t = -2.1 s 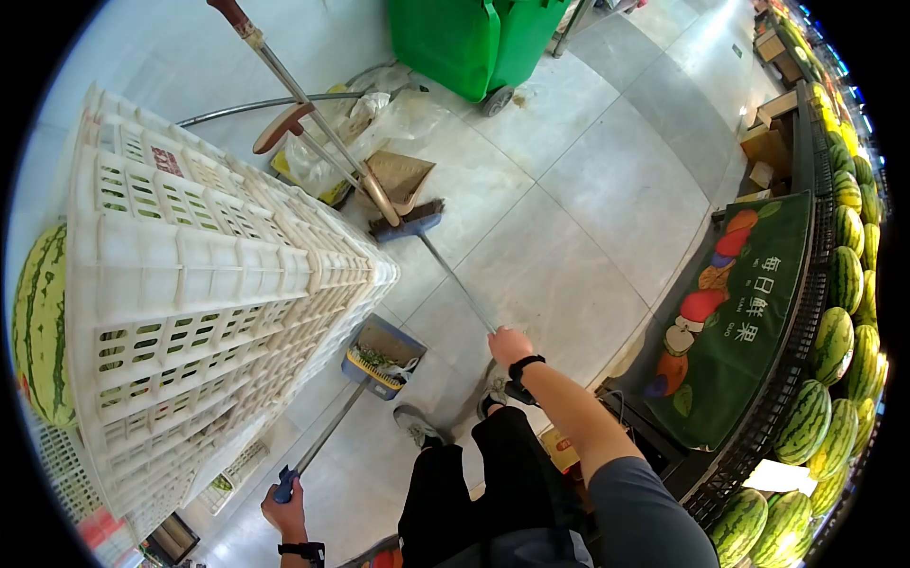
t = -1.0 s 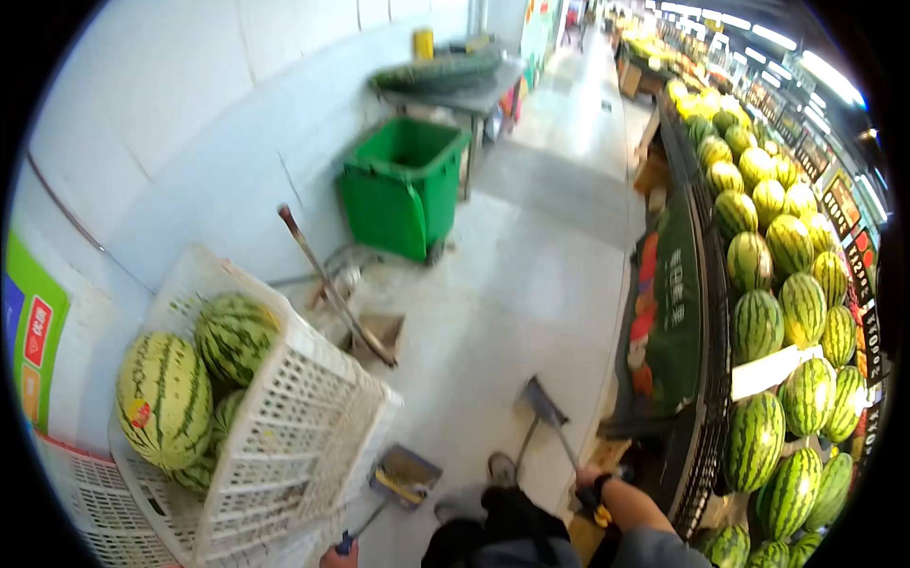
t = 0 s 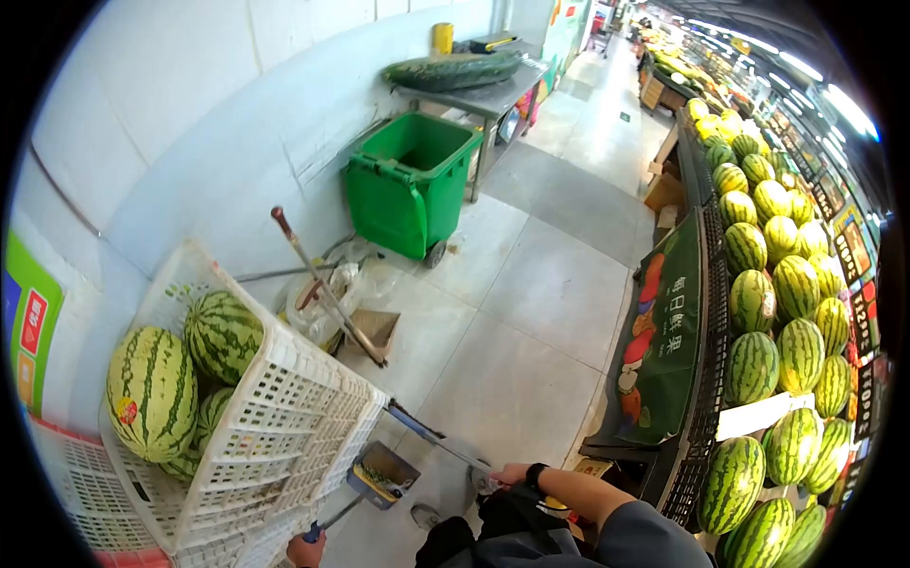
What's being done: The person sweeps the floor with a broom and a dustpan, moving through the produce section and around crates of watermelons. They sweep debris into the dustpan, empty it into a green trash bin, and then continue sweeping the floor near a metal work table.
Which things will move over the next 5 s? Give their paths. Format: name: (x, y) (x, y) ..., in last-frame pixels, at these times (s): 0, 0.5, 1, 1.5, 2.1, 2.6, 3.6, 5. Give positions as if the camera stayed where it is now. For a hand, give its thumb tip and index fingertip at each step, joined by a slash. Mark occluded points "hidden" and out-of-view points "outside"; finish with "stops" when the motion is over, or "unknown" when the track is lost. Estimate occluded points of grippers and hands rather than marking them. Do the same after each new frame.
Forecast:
blue broom with metal handle: (449, 450) (582, 387) (528, 422) (445, 464) (419, 487) (393, 504) (401, 504) (588, 446)
blue long-handled dustpan: (381, 477) (407, 466) (403, 458) (371, 475) (320, 516) (306, 526) (302, 529) (439, 475)
left hand: (322, 535)/(313, 541) (313, 556)/(299, 545) (315, 549)/(304, 543) (323, 556)/(311, 557) (299, 567)/(289, 565) outside outside (359, 547)/(363, 560)
right hand: (488, 475)/(502, 485) (578, 431)/(580, 433) (548, 460)/(554, 466) (504, 489)/(522, 492) (451, 528)/(461, 530) (439, 528)/(456, 530) (438, 535)/(458, 538) (556, 483)/(557, 486)

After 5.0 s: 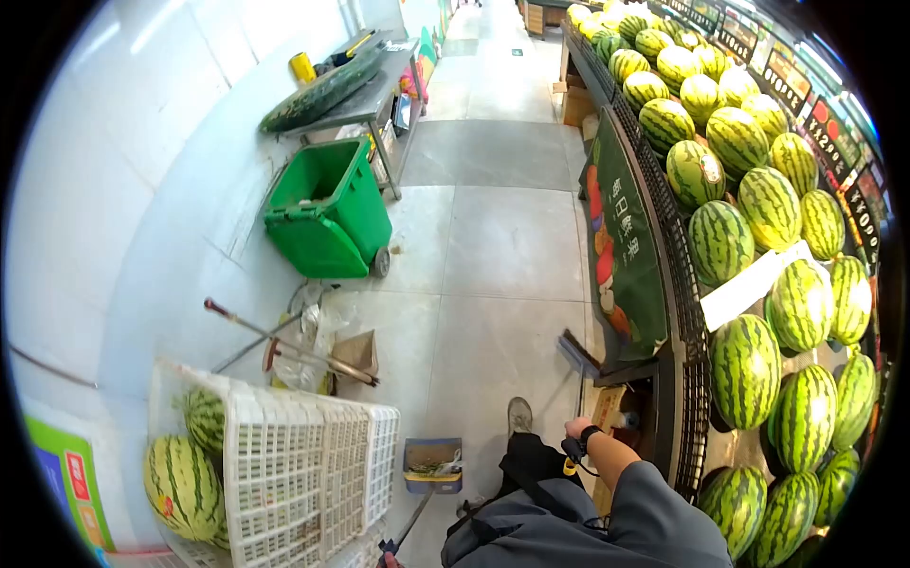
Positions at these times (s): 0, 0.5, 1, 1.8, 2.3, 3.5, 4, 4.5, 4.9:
blue broom with metal handle: (582, 383) (565, 321) (602, 268) (586, 214) (548, 165) (536, 155) (547, 149) (545, 138) (540, 152)
blue long-handled dustpan: (432, 466) (461, 326) (436, 232) (469, 172) (467, 162) (451, 157) (460, 170) (460, 183) (459, 186)
left hand: (386, 552)/(395, 563) (384, 409)/(384, 422) (391, 273)/(389, 287) (425, 179)/(420, 188) (422, 168)/(416, 177) (420, 171)/(413, 180) (420, 175)/(416, 181) (417, 183)/(412, 190) (414, 187)/(409, 193)
right hand: (565, 431)/(568, 433) (571, 355)/(574, 359) (600, 281)/(602, 283) (581, 225)/(580, 224) (567, 174)/(568, 176) (547, 167)/(549, 174) (547, 163)/(546, 169) (550, 151)/(552, 158) (540, 165)/(541, 171)

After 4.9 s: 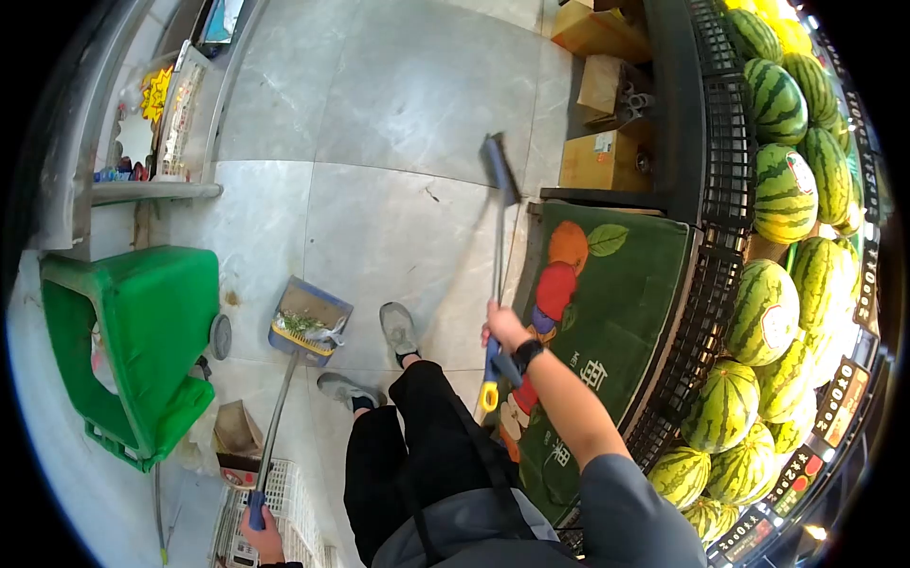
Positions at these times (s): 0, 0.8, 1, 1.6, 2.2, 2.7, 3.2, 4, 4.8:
blue broom with metal handle: (500, 241) (484, 262) (440, 310) (360, 205) (329, 334) (246, 294) (326, 247) (265, 155) (247, 175)
blue long-handled dustpan: (310, 322) (300, 333) (297, 337) (265, 365) (224, 399) (220, 399) (254, 353) (270, 337) (259, 334)
left hand: (262, 507)/(256, 502) (264, 506)/(258, 505) (264, 505)/(249, 504) (261, 505)/(258, 521) (256, 525)/(255, 537) (241, 520)/(242, 533) (247, 522)/(236, 523) (257, 543)/(242, 539) (244, 523)/(246, 533)
right hand: (489, 301)/(485, 321) (472, 317)/(471, 339) (458, 377)/(461, 395) (386, 267)/(404, 288) (406, 385)/(431, 380) (310, 337)/(325, 332) (417, 307)/(438, 309) (321, 185)/(337, 184) (304, 184)/(315, 177)

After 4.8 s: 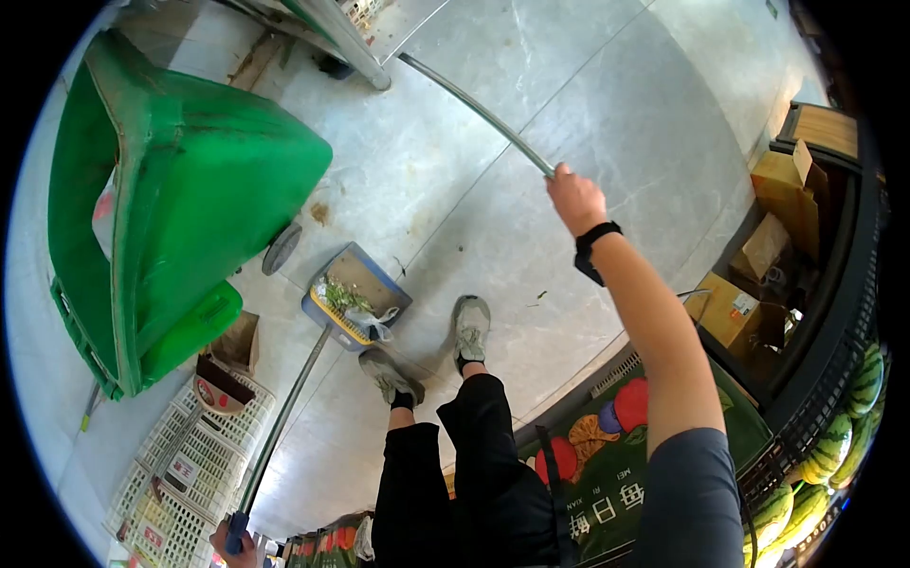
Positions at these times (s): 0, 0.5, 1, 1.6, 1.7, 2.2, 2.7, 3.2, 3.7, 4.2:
blue broom with metal handle: (478, 108) (550, 161) (494, 281) (292, 143) (286, 127) (353, 142) (375, 164) (360, 212) (444, 286) (311, 123)
blue long-handled dustpan: (355, 298) (350, 303) (331, 321) (345, 311) (342, 312) (330, 316) (337, 320) (346, 311) stops
long green leaf scrap: hidden hidden hidden hidden hidden hidden hidden hidden (399, 186) (427, 212)
left hand: (244, 529)/(237, 533) (244, 529)/(223, 517) (250, 528)/(237, 524) (247, 529)/(227, 520) (245, 530)/(234, 529) (242, 534)/(241, 538) (244, 532)/(239, 523) (245, 525)/(222, 514) stops
right hand: (548, 181)/(565, 183) (626, 276)/(641, 280) (560, 424)/(572, 434) (350, 224)/(371, 232) (336, 196)/(352, 203) (405, 227)/(423, 230) (434, 259)/(451, 275) (417, 313)/(437, 342) (518, 418)/(527, 435) (344, 195)/(359, 203)

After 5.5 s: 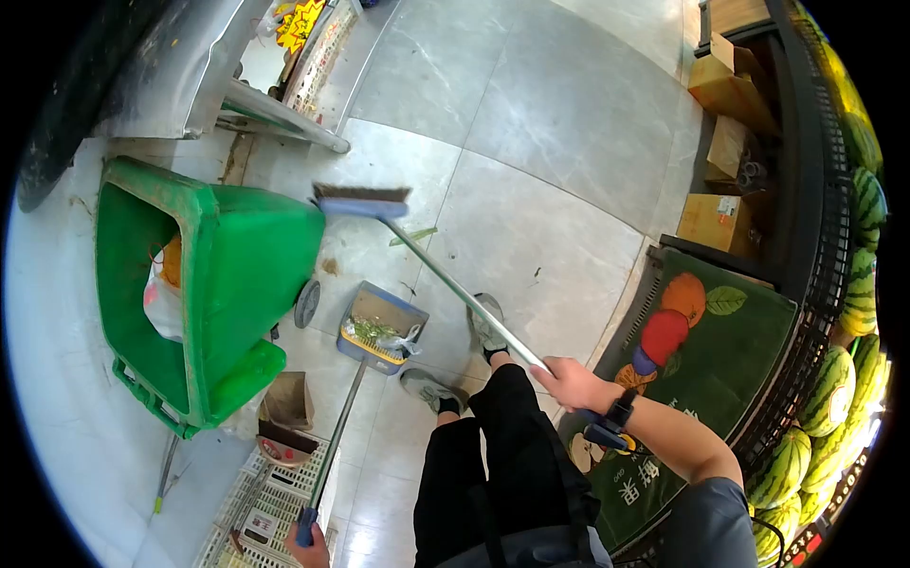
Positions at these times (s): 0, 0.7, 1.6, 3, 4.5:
blue broom with metal handle: (452, 283) (281, 180) (307, 153) (276, 193) (302, 209)
blue long-handled dustpan: (381, 328) (367, 312) (356, 313) stops
left hand: (311, 526)/(290, 521) (310, 521)/(308, 514) stops
right hand: (532, 368)/(544, 380) (323, 203)/(349, 219) (378, 158)/(394, 153) (323, 218)/(342, 240) (361, 246)/(376, 269)

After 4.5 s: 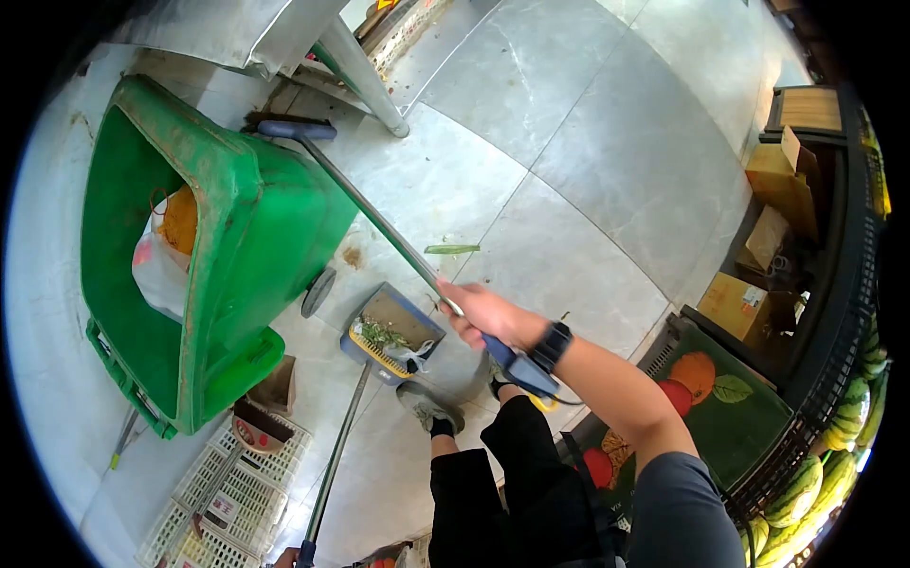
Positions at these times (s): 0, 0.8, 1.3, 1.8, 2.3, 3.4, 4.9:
blue broom with metal handle: (370, 212) (386, 229) (447, 333) (375, 293) (462, 351) (379, 252) (413, 290)
blue long-handled dustpan: (391, 335) (397, 348) (394, 363) (393, 374) (400, 385) (401, 373) (387, 372)
left hand: outside/(304, 549) outside/(308, 556) outside/(290, 545) (298, 565)/(284, 543) outside/(284, 544) outside/(310, 549) outside/(307, 546)
right hand: (439, 281)/(449, 312) (450, 312)/(457, 341) (532, 436)/(533, 463) (436, 370)/(438, 394) (529, 432)/(531, 454) (418, 301)/(434, 318) (476, 376)/(479, 401)

